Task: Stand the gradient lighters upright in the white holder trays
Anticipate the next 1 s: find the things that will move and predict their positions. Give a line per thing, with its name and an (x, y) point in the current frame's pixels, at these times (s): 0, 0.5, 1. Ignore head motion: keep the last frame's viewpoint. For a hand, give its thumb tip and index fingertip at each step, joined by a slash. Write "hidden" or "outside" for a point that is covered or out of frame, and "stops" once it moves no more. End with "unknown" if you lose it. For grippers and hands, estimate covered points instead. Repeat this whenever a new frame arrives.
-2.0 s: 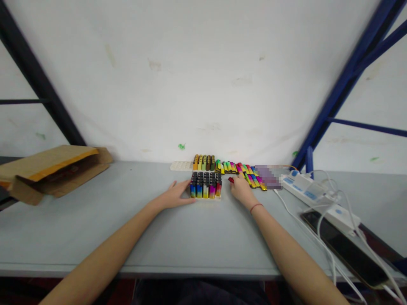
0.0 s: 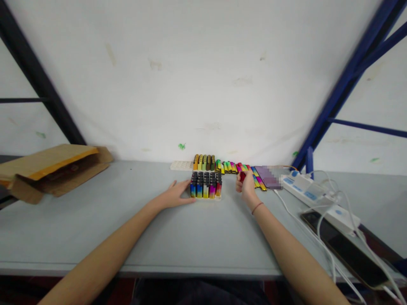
red gradient lighter: (242, 177) (241, 178) (226, 184)
right hand: (243, 170)/(241, 177) (242, 171)/(239, 177) (225, 181)/(223, 178)

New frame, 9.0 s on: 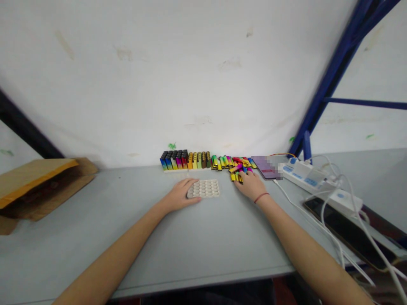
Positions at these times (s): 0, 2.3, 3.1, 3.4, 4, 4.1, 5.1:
white holder tray: (203, 189) (210, 191) (211, 191) (212, 192) (221, 198) stops
magenta-yellow gradient lighter: hidden (234, 181) (235, 180) (232, 181) (206, 187) stops
left hand: (199, 199)/(199, 181) (201, 203)/(202, 181) (198, 207)/(197, 186) (199, 208)/(198, 186) (209, 216)/(208, 189) stops
right hand: (235, 181)/(240, 176) (235, 170)/(232, 181) (236, 173)/(234, 182) (233, 168)/(230, 178) (210, 186)/(207, 181) (210, 186)/(207, 180) (242, 173)/(231, 166)

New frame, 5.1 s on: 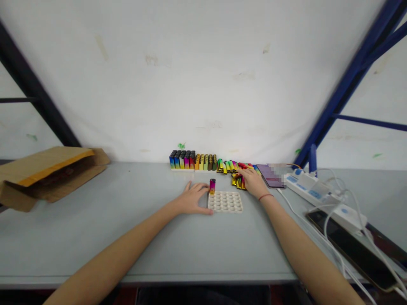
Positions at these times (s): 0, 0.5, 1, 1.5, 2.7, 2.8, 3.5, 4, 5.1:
magenta-yellow gradient lighter: (238, 175) (247, 167) (246, 173) (243, 182) (239, 186) (237, 187) (213, 190) stops
right hand: (247, 178)/(236, 171) (244, 168)/(246, 164) (248, 162)/(242, 173) (243, 174)/(242, 184) (238, 179)/(236, 189) (237, 180)/(235, 188) (217, 189)/(215, 184) (219, 189)/(210, 180) (242, 168)/(242, 178)

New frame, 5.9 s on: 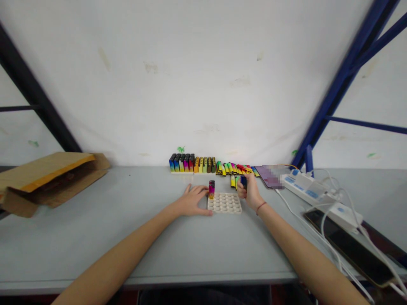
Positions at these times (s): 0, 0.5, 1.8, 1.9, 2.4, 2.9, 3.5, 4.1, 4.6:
blue-yellow gradient lighter: (244, 182) (247, 181) (213, 193) stops
right hand: (244, 174)/(244, 185) (248, 172)/(247, 184) (214, 195)/(211, 188) (213, 196)/(209, 189) (241, 181)/(241, 179) (244, 179)/(242, 177) (243, 166)/(238, 175) (242, 172)/(239, 181) (243, 175)/(241, 181)

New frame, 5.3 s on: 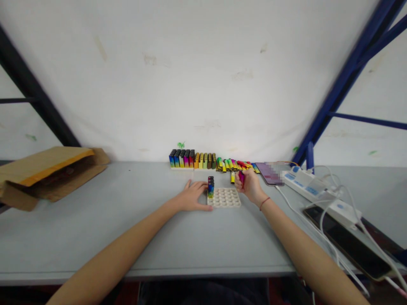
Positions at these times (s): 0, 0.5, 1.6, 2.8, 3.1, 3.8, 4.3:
magenta-yellow gradient lighter: (242, 178) (234, 183) (210, 196) stops
right hand: (242, 173)/(240, 179) (230, 173)/(231, 175) (213, 194)/(209, 191) (239, 171)/(239, 170) (240, 165)/(237, 176) (240, 172)/(239, 178) (240, 170)/(239, 177)

